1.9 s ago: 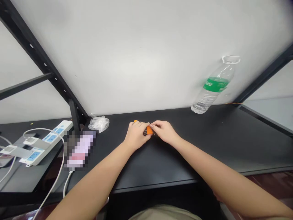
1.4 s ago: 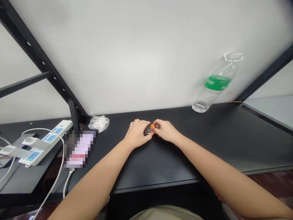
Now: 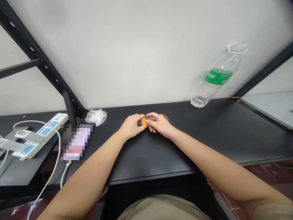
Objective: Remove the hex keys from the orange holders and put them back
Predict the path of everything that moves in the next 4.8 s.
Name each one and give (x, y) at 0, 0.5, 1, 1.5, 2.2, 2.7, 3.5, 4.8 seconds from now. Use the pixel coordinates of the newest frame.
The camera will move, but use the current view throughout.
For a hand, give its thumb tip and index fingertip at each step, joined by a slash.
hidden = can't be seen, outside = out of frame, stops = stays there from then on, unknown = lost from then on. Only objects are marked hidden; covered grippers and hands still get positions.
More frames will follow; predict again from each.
orange hex key holder: (144, 122) (138, 123) (137, 120) (138, 121) (146, 124) (147, 125) (146, 126) (138, 122)
bunch of silver hex keys: (148, 120) (145, 124) (148, 126) (145, 127) stops
left hand: (146, 126)/(148, 120) (139, 127)/(140, 123) (138, 125)/(140, 118) (140, 126)/(142, 119) (148, 130)/(148, 125) (149, 131)/(151, 120) (148, 131)/(145, 126) (140, 127)/(137, 123)
right hand: (146, 120)/(146, 118) (150, 120)/(151, 121) (156, 123)/(154, 124) (152, 130)/(153, 128) (148, 121)/(149, 125) (151, 120)/(153, 125) (148, 122)/(150, 126) (152, 128)/(152, 127)

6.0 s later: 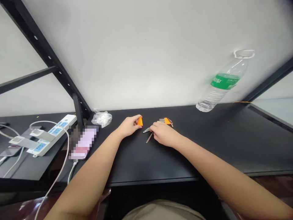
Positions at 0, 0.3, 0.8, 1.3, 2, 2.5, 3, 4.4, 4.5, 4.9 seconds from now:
large silver hex key: (149, 137) (150, 138) (151, 124) (152, 121) (152, 122) (150, 124) (146, 126) (149, 127) stops
left hand: (141, 127)/(143, 119) (141, 126)/(143, 118) (145, 127)/(145, 118) (144, 126)/(145, 118) (145, 126)/(146, 118) (146, 127)/(146, 120) (145, 125)/(146, 114) (146, 126)/(148, 117) stops
right hand: (155, 134)/(151, 133) (156, 134)/(153, 134) (156, 124)/(156, 124) (158, 122)/(158, 122) (157, 122)/(157, 123) (153, 122)/(153, 124) (153, 127)/(154, 128) (158, 122)/(159, 123) (157, 122)/(158, 124) (149, 123)/(152, 126)

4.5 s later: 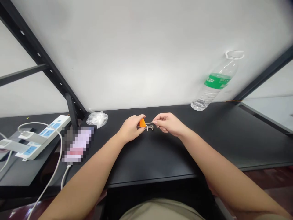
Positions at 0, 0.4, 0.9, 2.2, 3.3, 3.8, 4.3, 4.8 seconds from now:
right hand: (154, 122)/(155, 124) (146, 123)/(148, 126) (152, 130)/(151, 131) (150, 121)/(153, 122) (156, 128)/(154, 127) (153, 125)/(149, 127) (148, 124)/(144, 123) (152, 128)/(150, 127)

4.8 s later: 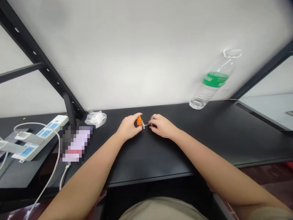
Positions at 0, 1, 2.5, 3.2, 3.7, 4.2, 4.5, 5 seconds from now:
thin silver hex key: hidden (150, 124) (150, 117) (147, 117) (148, 119) (146, 119) hidden hidden
left hand: (141, 127)/(143, 115) (141, 127)/(145, 116) (144, 130)/(148, 118) (141, 126)/(144, 115) (140, 126)/(144, 116) (142, 125)/(144, 115) (140, 125)/(142, 113) (141, 126)/(144, 113)
right hand: (152, 127)/(149, 126) (157, 129)/(156, 130) (154, 115)/(155, 114) (152, 118)/(153, 119) (152, 117)/(154, 117) (148, 119)/(145, 120) (149, 123)/(145, 120) (154, 131)/(154, 132)

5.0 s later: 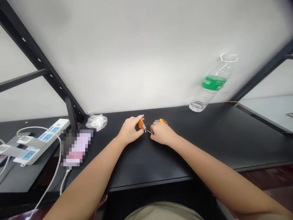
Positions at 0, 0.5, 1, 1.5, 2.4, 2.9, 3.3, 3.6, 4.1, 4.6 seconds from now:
thin silver hex key: (149, 131) (147, 123) (148, 123) hidden hidden hidden hidden hidden hidden hidden
right hand: (154, 134)/(154, 135) (151, 128)/(151, 127) (149, 123)/(150, 125) (148, 120)/(148, 124) (148, 128)/(145, 122) (149, 134)/(143, 121) (151, 125)/(148, 123) (151, 128)/(151, 130) (154, 127)/(153, 127) (153, 125)/(153, 126)

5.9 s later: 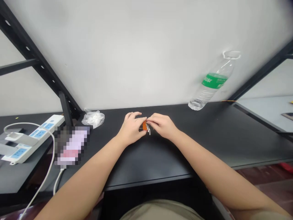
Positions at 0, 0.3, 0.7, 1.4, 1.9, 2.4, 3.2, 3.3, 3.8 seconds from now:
orange hex key holder: (145, 126) (145, 127) (141, 124) (133, 119) stops
orange hex key holder: hidden hidden hidden (152, 126) (145, 128) stops
left hand: (144, 129)/(147, 119) (145, 131)/(148, 122) (140, 127)/(145, 118) (138, 121)/(140, 116) (147, 130)/(143, 129) (148, 131)/(144, 129) (147, 133)/(144, 131) (147, 133)/(144, 131) (147, 132)/(142, 131)
right hand: (150, 122)/(146, 123) (149, 124)/(146, 124) (154, 118)/(153, 120) (155, 126)/(153, 122) (149, 127)/(148, 128) (148, 127)/(148, 128) (152, 124)/(152, 126) stops

